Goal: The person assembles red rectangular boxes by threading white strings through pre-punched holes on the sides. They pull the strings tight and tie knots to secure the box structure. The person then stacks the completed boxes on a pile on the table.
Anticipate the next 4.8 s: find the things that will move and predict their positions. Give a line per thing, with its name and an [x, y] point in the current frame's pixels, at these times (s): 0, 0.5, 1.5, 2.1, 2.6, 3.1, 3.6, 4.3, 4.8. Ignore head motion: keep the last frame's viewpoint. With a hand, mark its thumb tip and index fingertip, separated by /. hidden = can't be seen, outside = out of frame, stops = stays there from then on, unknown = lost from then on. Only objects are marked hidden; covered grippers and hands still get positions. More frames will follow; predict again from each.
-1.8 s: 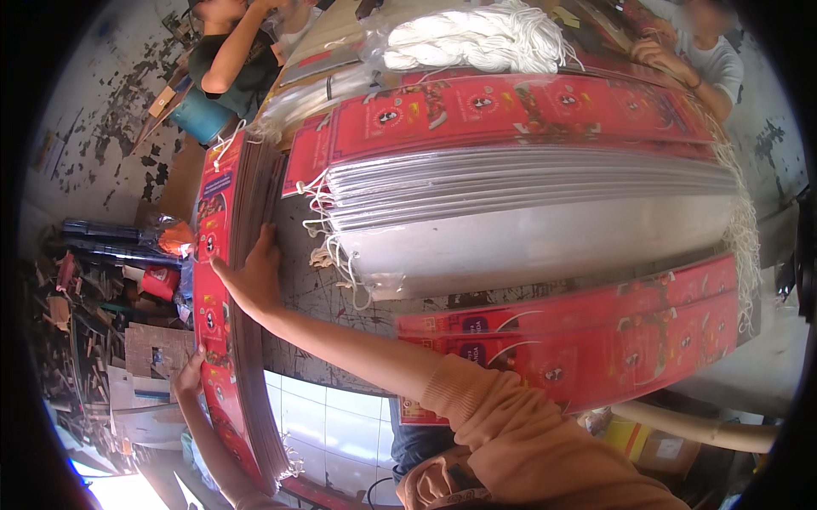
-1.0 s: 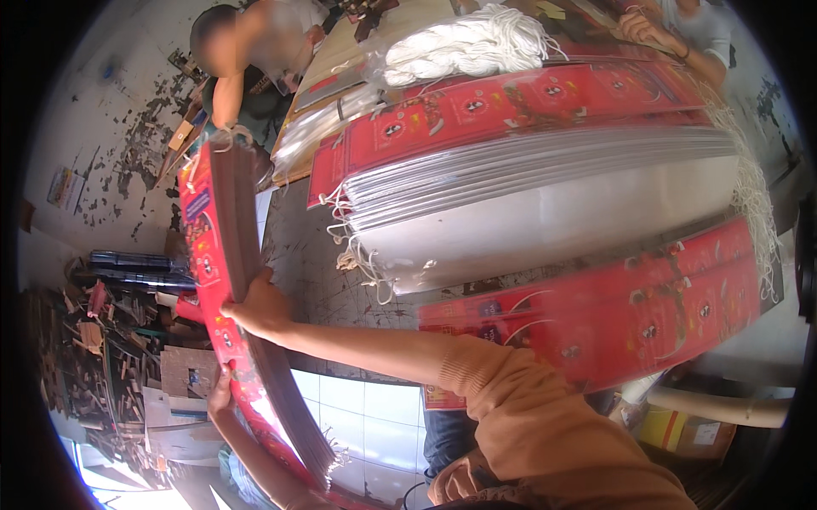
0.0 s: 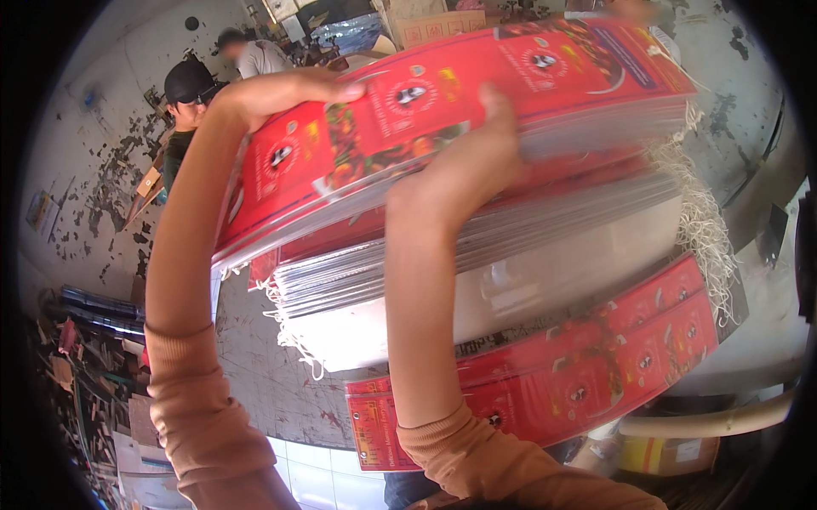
stack of red strung cards: [428, 121] [445, 162] [406, 163] stops
stack of red strung cards with white backs: [498, 261] [498, 261] [498, 261] [492, 265] [488, 283] [491, 280] [488, 277] [481, 296] [479, 285]
flat red printed card: [562, 393] [562, 393] [562, 393] [562, 393] [562, 393] [552, 403] [535, 372] [489, 378] [489, 378]
left hand: [361, 90]/[361, 104] [425, 131]/[421, 132] [263, 299]/[271, 295] [351, 335]/[301, 287] [351, 358]/[285, 315] [493, 463]/[513, 428] [495, 437]/[498, 385] [274, 320]/[302, 287] [296, 332]/[282, 271]
right hand: [489, 92]/[488, 95] [537, 116]/[526, 125] unknown

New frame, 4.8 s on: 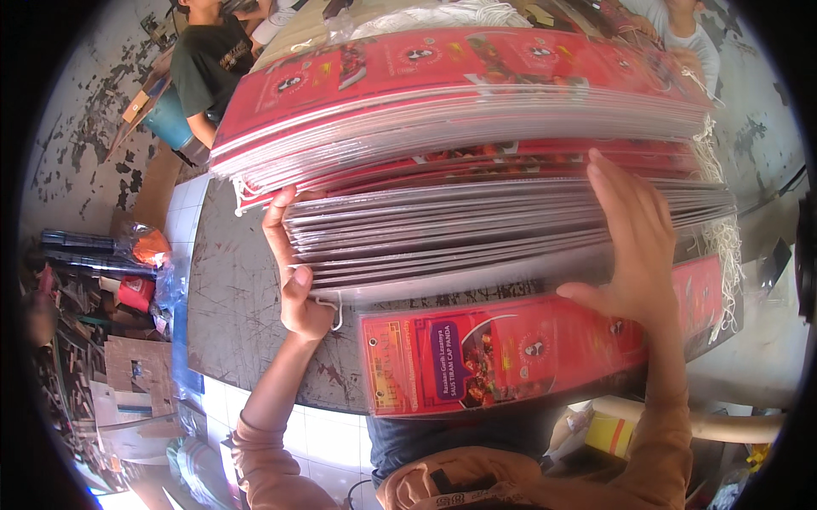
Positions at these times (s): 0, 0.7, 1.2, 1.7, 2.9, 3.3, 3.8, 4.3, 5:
stack of red strung cards with white backs: [498, 232] [507, 240] [501, 239] [498, 244] [501, 247] [500, 250] [501, 260] [505, 271] [502, 278]
left hand: [301, 270]/[284, 186] [301, 279]/[292, 199] [296, 272]/[294, 188] [295, 278]/[294, 188] [282, 256]/[294, 202] [286, 248]/[293, 199] [288, 252]/[295, 198] [282, 254]/[294, 194] [278, 243]/[291, 186]
right hand: [560, 283]/[597, 168] [555, 302]/[566, 274] [567, 300]/[563, 302] [540, 315]/[578, 243] [549, 299]/[578, 259] [552, 299]/[574, 261] [547, 309]/[577, 248] [548, 299]/[579, 258] [549, 306]/[577, 273]

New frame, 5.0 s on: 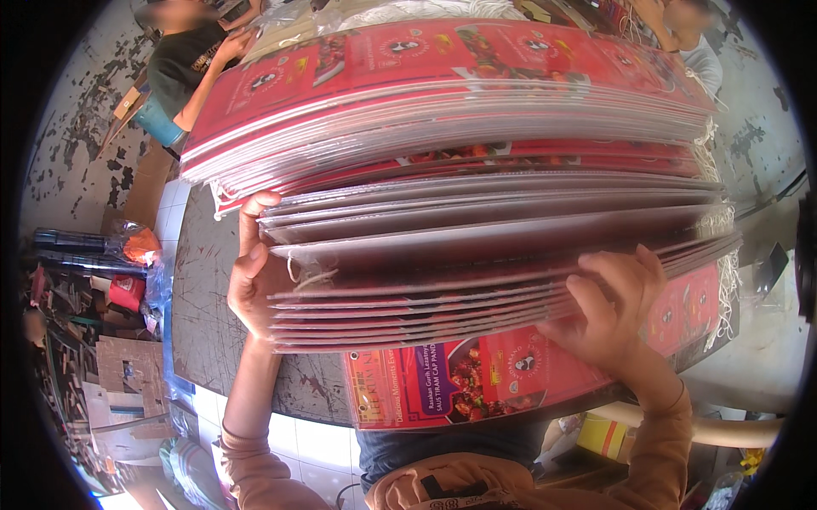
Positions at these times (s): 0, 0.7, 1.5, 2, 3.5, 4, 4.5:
stack of red strung cards with white backs: [492, 287] [494, 284] [501, 269] [507, 272] [504, 268] [505, 274] [502, 275]
left hand: [253, 252]/[267, 190] [242, 241]/[278, 196] [250, 227]/[285, 197] [258, 237]/[288, 187] [230, 211]/[195, 187] [233, 214]/[206, 190] [234, 216]/[209, 190]
right hand: [541, 319]/[571, 284] [539, 299]/[576, 199] [519, 278]/[567, 228] [518, 281]/[561, 228] [518, 282]/[563, 232] stops

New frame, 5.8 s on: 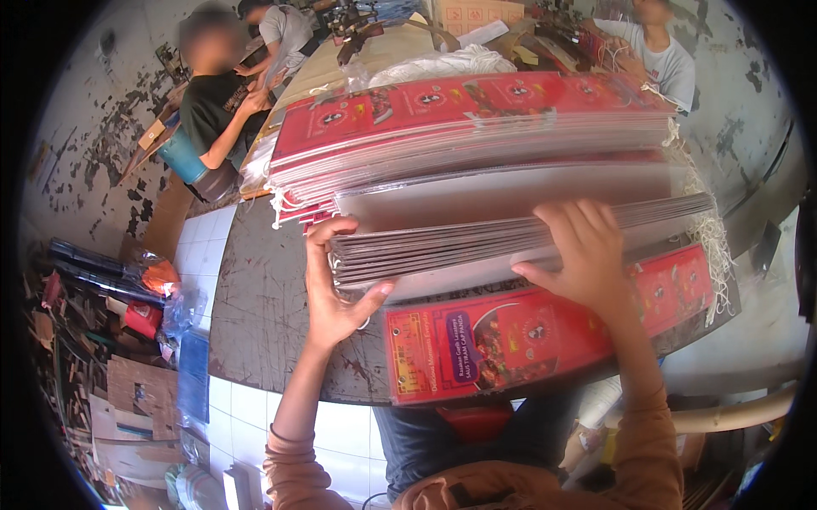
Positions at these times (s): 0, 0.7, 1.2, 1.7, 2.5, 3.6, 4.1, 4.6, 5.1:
stack of red strung cards with white backs: [511, 249] [507, 242] [514, 251] [509, 264] [499, 253] [493, 255] [493, 257] [502, 250] [509, 255]
left hand: [387, 280]/[342, 222] [385, 272]/[360, 234] [390, 285]/[347, 227] [358, 277]/[331, 217] [357, 284]/[340, 245] [358, 287]/[342, 252] [359, 283]/[346, 249] [362, 266]/[336, 223] [400, 297]/[334, 216]
right hand: [521, 263]/[546, 213] [648, 180]/[652, 180] [714, 182]/[714, 181] [714, 191]/[698, 187] [537, 288]/[532, 271] [546, 280]/[530, 254] [544, 282]/[530, 248] [608, 258]/[602, 205] [658, 240]/[656, 195]

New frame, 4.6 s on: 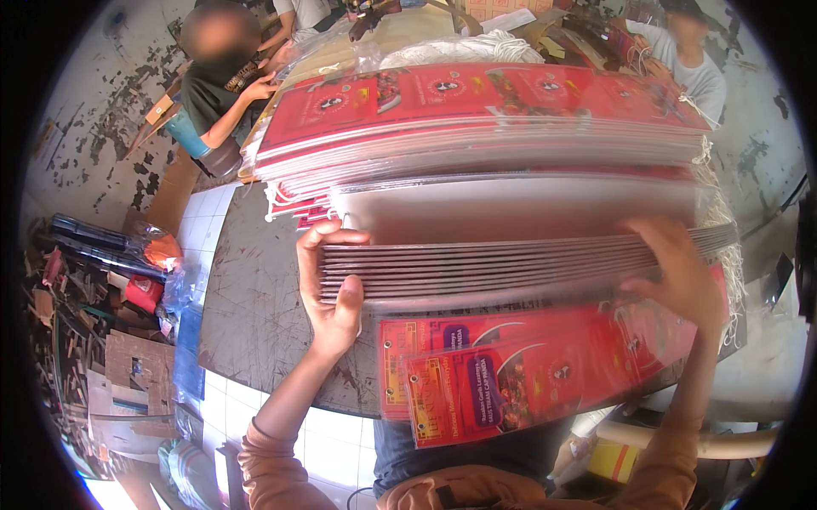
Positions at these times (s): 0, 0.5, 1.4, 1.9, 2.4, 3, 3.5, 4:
stack of red strung cards with white backs: [517, 270] [521, 267] [330, 387] [217, 392] [222, 349] [229, 325] stops
left hand: [357, 278]/[331, 223] [398, 310]/[329, 215] unknown
right hand: [628, 285]/[630, 227] [679, 267]/[683, 219] [418, 368]/[400, 376] [218, 360]/[216, 360] [254, 298]/[237, 280] [257, 250]/[249, 221] [258, 284]/[259, 238] [258, 285]/[257, 242]

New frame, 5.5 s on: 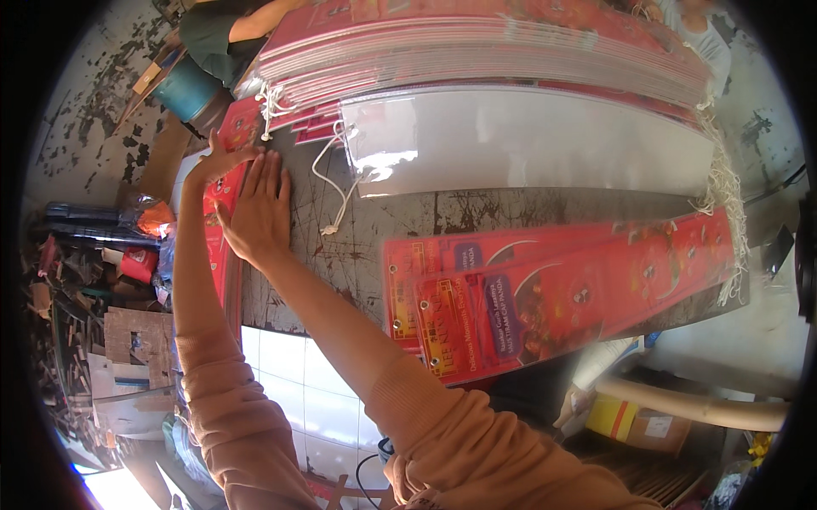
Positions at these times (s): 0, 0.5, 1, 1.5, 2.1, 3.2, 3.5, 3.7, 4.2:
stack of red strung cards: [492, 15] [492, 15] [492, 15] [492, 15] [492, 15] [492, 15] [492, 15] [484, 21] [473, 13]
stack of red strung cards with white backs: [226, 255] [221, 255] [219, 252] [199, 280] stops
left hand: [256, 154]/[224, 129] [250, 161]/[229, 134] [246, 149]/[212, 127] [130, 116]/[122, 110] [329, 367]/[337, 333] [287, 160]/[241, 134] [274, 88]/[247, 36] [276, 81]/[261, 43] [251, 49]/[237, 22]
right hand: [219, 197]/[263, 155] [210, 206]/[253, 165] [213, 200]/[255, 159] [221, 240]/[242, 200] [707, 435]/[667, 428] [712, 481]/[658, 483] [680, 409]/[622, 441] [684, 387]/[627, 423] [635, 389]/[588, 428]

